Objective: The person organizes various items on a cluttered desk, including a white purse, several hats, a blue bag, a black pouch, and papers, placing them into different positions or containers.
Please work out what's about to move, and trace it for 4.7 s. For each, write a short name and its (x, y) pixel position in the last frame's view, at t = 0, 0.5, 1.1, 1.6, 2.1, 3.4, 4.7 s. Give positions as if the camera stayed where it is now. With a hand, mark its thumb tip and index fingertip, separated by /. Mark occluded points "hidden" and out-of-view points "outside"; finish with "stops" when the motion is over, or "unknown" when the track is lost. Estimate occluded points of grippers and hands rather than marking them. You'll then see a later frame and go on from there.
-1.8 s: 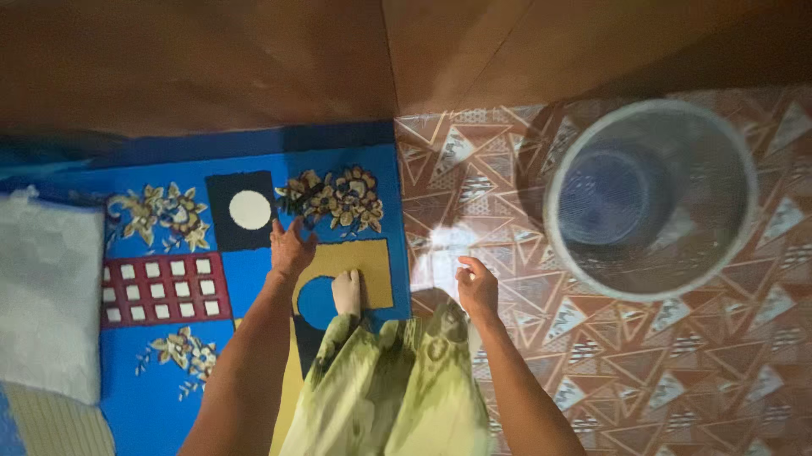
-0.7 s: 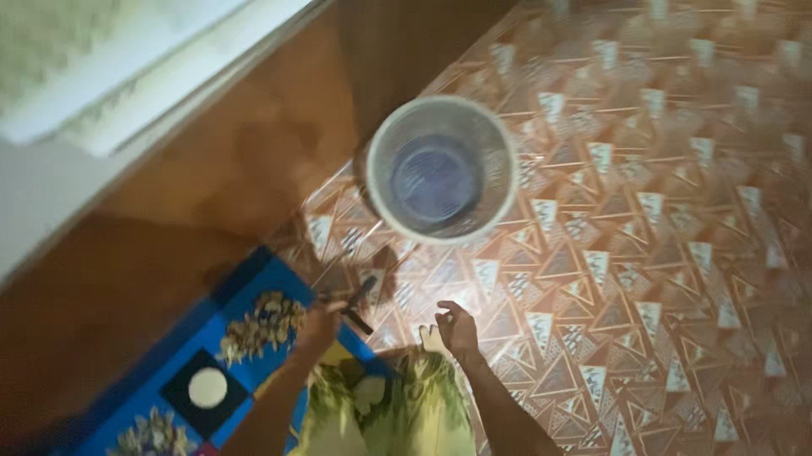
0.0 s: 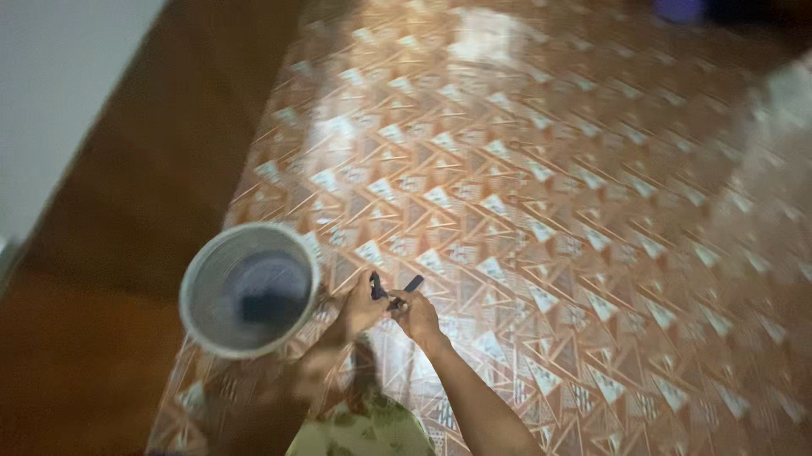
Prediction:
black mini phone tripod: (393, 293) (451, 287) (507, 242) (575, 137) (617, 63) outside outside
left hand: (386, 299)/(376, 269) (460, 300)/(452, 272) (513, 229)/(510, 218) (561, 127)/(554, 147) (596, 51)/(597, 74) outside outside
right hand: (391, 313)/(391, 292) (437, 308)/(449, 304) (503, 237)/(502, 230) (558, 145)/(564, 138) (603, 71)/(608, 68) outside outside

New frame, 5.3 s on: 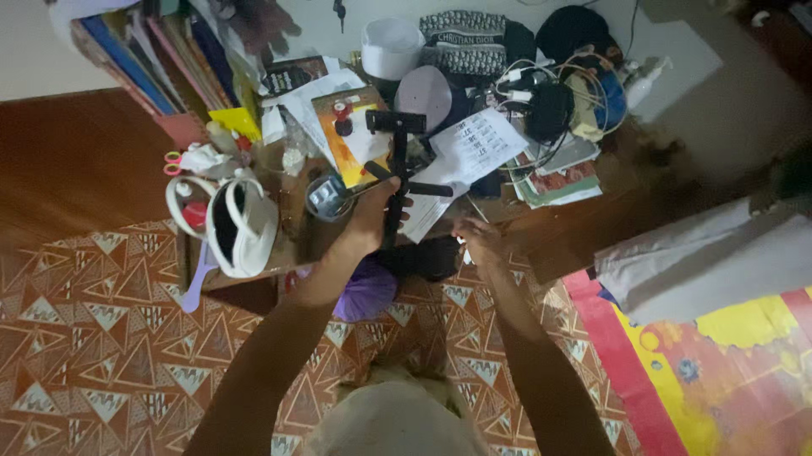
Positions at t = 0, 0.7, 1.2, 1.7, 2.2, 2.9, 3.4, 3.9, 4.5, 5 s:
black mini phone tripod: (398, 172) (477, 47) (465, 27) (471, 30) (486, 56) (487, 57) (473, 78) (442, 17) stops
white purse: (241, 228) (241, 228) (241, 228) (241, 228) (241, 228) (241, 228) (241, 228) (241, 228) (284, 176) (289, 173)
small crumpled white tissue: (466, 253) hidden hidden hidden hidden hidden hidden hidden (402, 167) (359, 173)
left hand: (394, 181)/(401, 190) (446, 87)/(453, 103) (433, 77)/(450, 87) (447, 89)/(446, 116) (446, 105)/(449, 110) (451, 112)/(450, 119) (440, 132)/(443, 142) (425, 138)/(422, 137) (306, 201)/(303, 202) (264, 174)/(237, 180)
right hand: (459, 227)/(459, 220) (500, 150)/(496, 146) (500, 144)/(494, 141) (500, 139)/(496, 137) (494, 137)/(490, 136) (484, 130)/(482, 132) (471, 133)/(467, 138) (449, 140)/(453, 147) (382, 154)/(381, 156) (330, 167)/(331, 163)

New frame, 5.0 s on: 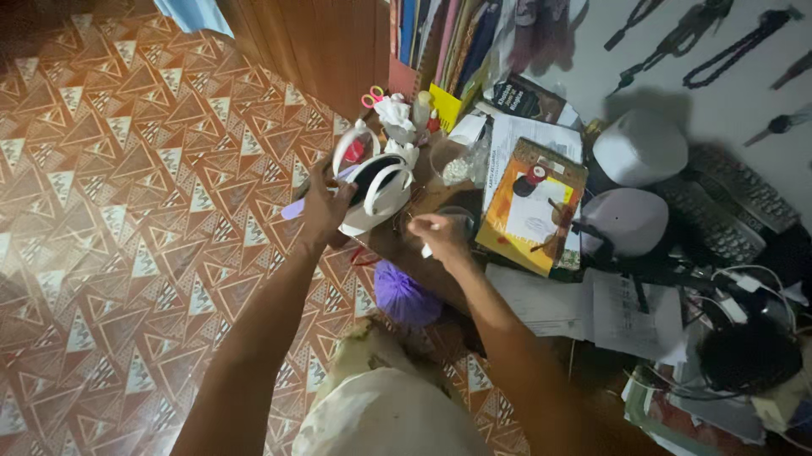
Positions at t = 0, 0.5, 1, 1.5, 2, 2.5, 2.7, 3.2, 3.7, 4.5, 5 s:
white purse: (376, 194) (385, 173) (381, 162) (388, 165) (377, 189) (376, 189) (379, 188) (377, 199) (373, 200) (380, 174) (430, 122)
small crumpled white tissue: (428, 250) (428, 234) (428, 220) (434, 214) (440, 208) (429, 209) (424, 216) (414, 217) (414, 212) (415, 167) hidden
left hand: (351, 185)/(327, 168) (366, 180)/(359, 174) (369, 178)/(367, 171) (367, 175)/(365, 175) (354, 177)/(358, 176) (355, 178)/(338, 136) (349, 154)/(335, 137) (400, 196)/(418, 172) (395, 201)/(401, 184) (394, 158)/(395, 155) (389, 91)/(396, 81)
right hand: (409, 225)/(415, 218) (393, 193)/(414, 183) (405, 200)/(409, 199) (453, 150)/(458, 151) (423, 182)/(421, 179) (424, 194)/(422, 195) (417, 200)/(418, 199) (406, 202)/(411, 203) (403, 193)/(407, 192) (400, 165)/(409, 157) (441, 135)/(458, 126)

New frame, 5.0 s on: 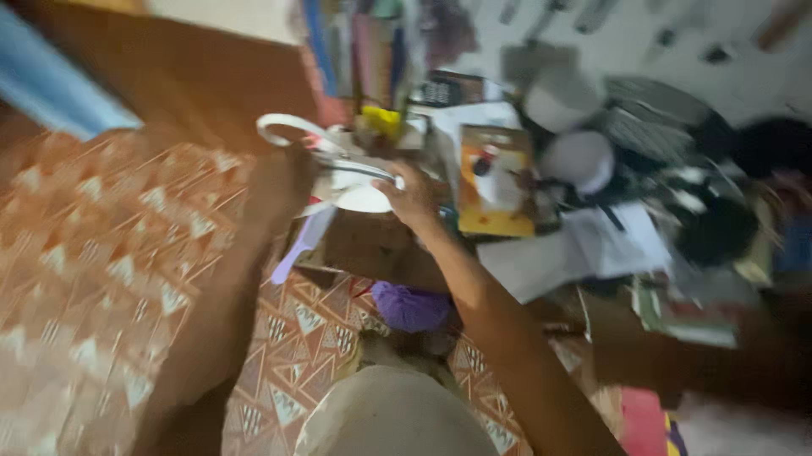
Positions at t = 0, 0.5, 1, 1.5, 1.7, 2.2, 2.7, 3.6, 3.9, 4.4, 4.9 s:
white purse: (355, 181) (413, 184) (509, 237) (569, 268) (609, 228) (648, 145) (634, 152) (620, 136) stops
blue plastic bag: hidden (735, 261) (735, 261) (735, 261) (735, 261) (735, 261) (743, 247) (780, 232) outside outside outside
small crumpled white tissue: hidden hidden hidden hidden (663, 304) hidden hidden (750, 250) (781, 239) outside outside
left hand: (306, 163)/(310, 151) (345, 145)/(352, 147) (430, 199)/(431, 203) (534, 272)/(535, 256) (568, 242)/(564, 231) (630, 161)/(616, 166) (607, 181)/(591, 145) (667, 267)/(674, 236) (669, 266)/(679, 237) (668, 266)/(675, 237) (673, 204)/(660, 205)
right hand: (373, 181)/(386, 167) (466, 198)/(476, 194) (573, 262)/(571, 255) (615, 278)/(616, 269) (680, 280)/(686, 273) (744, 299)/(738, 295) (717, 265)/(714, 267) (770, 237)/(777, 246) (802, 225)/outside outside outside

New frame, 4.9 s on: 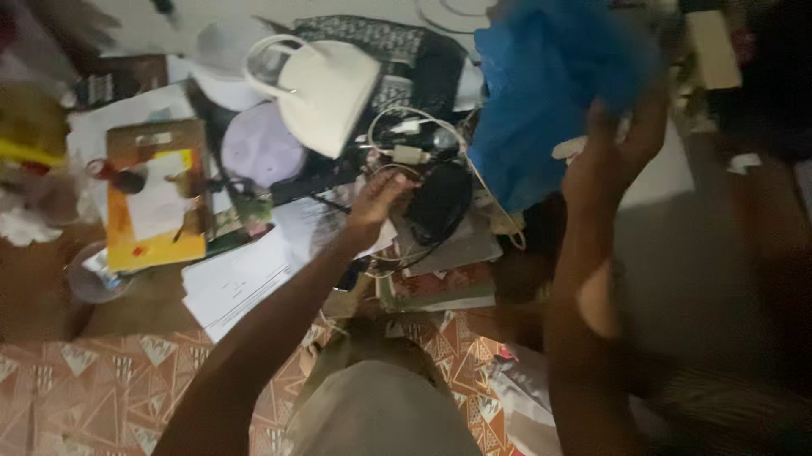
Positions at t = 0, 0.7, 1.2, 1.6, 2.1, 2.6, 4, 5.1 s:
blue plastic bag: (552, 95) (347, 168) (329, 196) (321, 225) (349, 242) (338, 236) (315, 255) (316, 254)
small crumpled white tissue: (570, 148) (406, 182) (408, 211) (366, 245) hidden hidden hidden hidden
left hand: (404, 179)/(410, 174) (337, 214)/(346, 202) (307, 217)/(271, 177) (342, 276)/(354, 257) (333, 314)/(343, 295) (308, 289)/(303, 275) (307, 251)/(298, 224) (319, 259)/(314, 223)
right hand: (593, 103)/(619, 77) (387, 152)/(405, 154) (394, 186)/(386, 182) (343, 227)/(335, 223) (380, 224)/(379, 219) (392, 234)/(397, 235) (348, 239)/(344, 233) (363, 279)/(345, 260)

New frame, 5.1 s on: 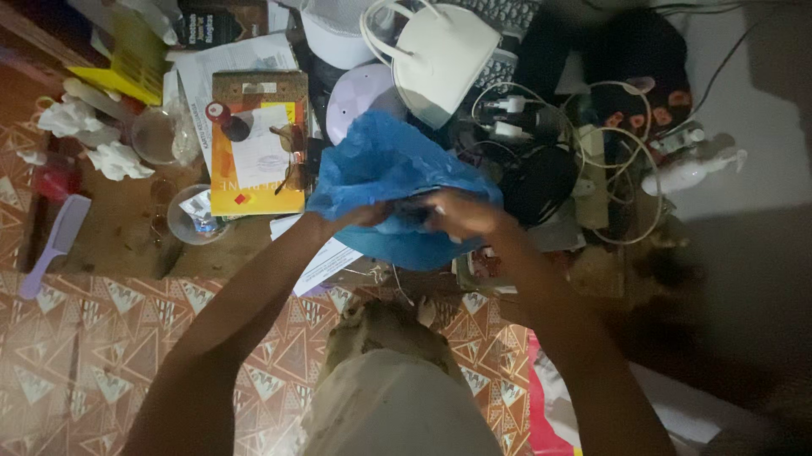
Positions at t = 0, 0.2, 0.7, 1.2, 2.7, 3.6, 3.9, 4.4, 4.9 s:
blue plastic bag: (400, 187) (404, 181) (445, 194) (481, 164) outside outside outside stops
black plastic pouch: (543, 53) (543, 53) (543, 53) (543, 53) outside outside outside (695, 291) (314, 391)
small crumpled white tissue: hidden (497, 203) hidden hidden (627, 28) (701, 126) (686, 153) (574, 152) (472, 156)
left hand: (405, 193)/(406, 154) (410, 229)/(430, 201) (413, 228)/(428, 140) (451, 150)/(470, 131) outside (597, 34)/outside (571, 92)/(625, 29) (443, 158)/(460, 98) (385, 176)/(374, 150)
right hand: (433, 225)/(416, 203) (471, 210)/(456, 194) (470, 213)/(474, 206) (531, 145)/(529, 137) outside/(667, 2) (748, 106)/(730, 105) (729, 122)/(706, 122) (589, 107)/(569, 109) (447, 167)/(438, 124)

